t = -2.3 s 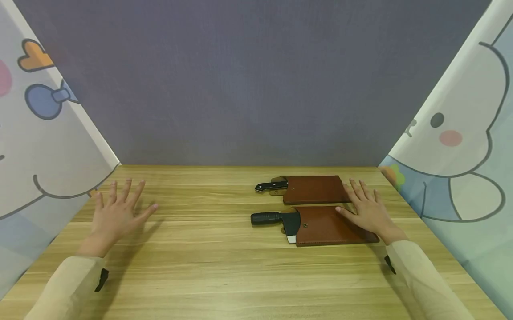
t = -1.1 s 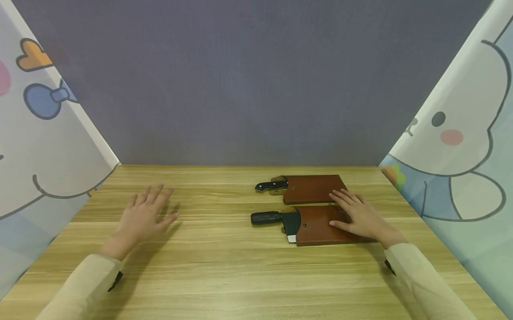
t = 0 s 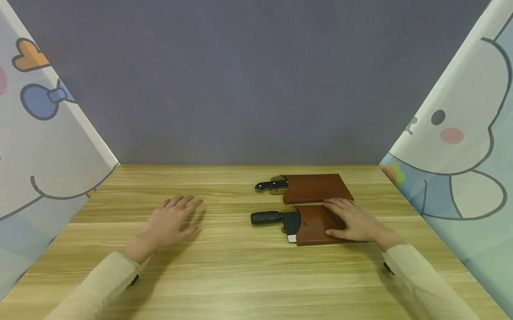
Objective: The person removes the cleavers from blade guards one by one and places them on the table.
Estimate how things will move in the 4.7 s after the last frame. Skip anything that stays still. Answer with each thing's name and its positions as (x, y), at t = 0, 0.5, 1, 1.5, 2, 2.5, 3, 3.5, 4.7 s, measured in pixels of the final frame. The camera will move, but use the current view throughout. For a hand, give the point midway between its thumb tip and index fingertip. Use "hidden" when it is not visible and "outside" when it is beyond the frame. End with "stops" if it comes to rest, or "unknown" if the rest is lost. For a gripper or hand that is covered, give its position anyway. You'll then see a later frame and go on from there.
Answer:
left hand: (197, 216) (214, 222) (230, 223) (243, 222) (255, 220) (267, 219) (271, 222) stops
right hand: (327, 221) (323, 224) (320, 226) (318, 229) stops

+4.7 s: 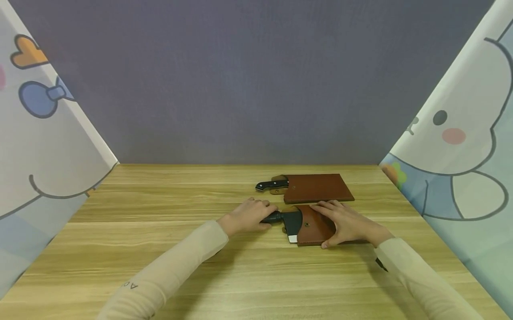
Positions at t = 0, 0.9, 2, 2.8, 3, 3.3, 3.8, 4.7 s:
black-bladed cleaver: (293, 221) (293, 220) (290, 219) (288, 220) (288, 220) (287, 219) (286, 220) (283, 221)
left hand: (274, 224) (273, 220) (272, 220) (272, 219) (271, 218) (271, 218) (268, 218) (264, 218)

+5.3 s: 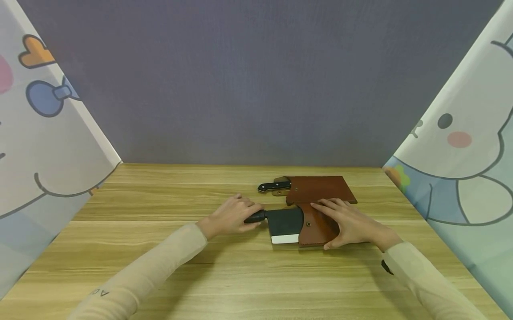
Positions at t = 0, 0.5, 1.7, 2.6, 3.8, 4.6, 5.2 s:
black-bladed cleaver: (281, 222) (277, 223) (269, 224) (262, 224) (254, 224) (243, 224) (233, 226)
left hand: (261, 219) (256, 219) (248, 220) (241, 220) (231, 219) (219, 221) (208, 224)

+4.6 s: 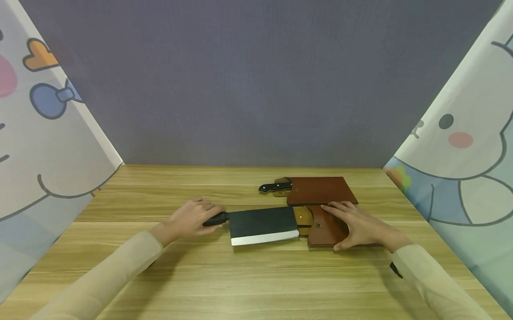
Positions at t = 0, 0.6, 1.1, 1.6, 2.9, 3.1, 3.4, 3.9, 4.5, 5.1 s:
black-bladed cleaver: (244, 225) (234, 226) (224, 230) (218, 232) stops
brown leather blade guard: (343, 226) (340, 227) (337, 228) stops
left hand: (220, 221) (209, 224) (200, 228) (191, 230) (189, 231) (190, 231) (190, 232) (191, 233) (198, 229) (216, 218)
right hand: (330, 231) (327, 232) (323, 233) (320, 235) (318, 236) (319, 237) (319, 237) (319, 236) (319, 227) (317, 214)

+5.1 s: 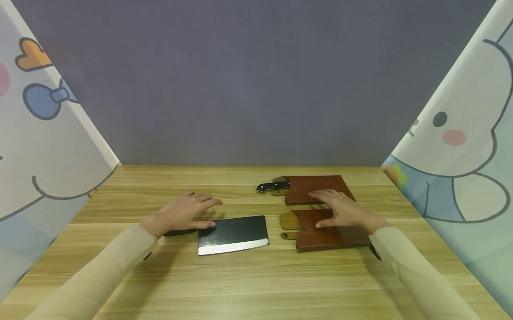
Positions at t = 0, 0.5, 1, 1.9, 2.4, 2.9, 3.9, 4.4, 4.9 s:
left hand: (214, 217) (232, 208) (248, 197) (261, 186) (266, 187) stops
right hand: (315, 213) (314, 203) (314, 196) (309, 188) (309, 189) (309, 191) (306, 191) stops

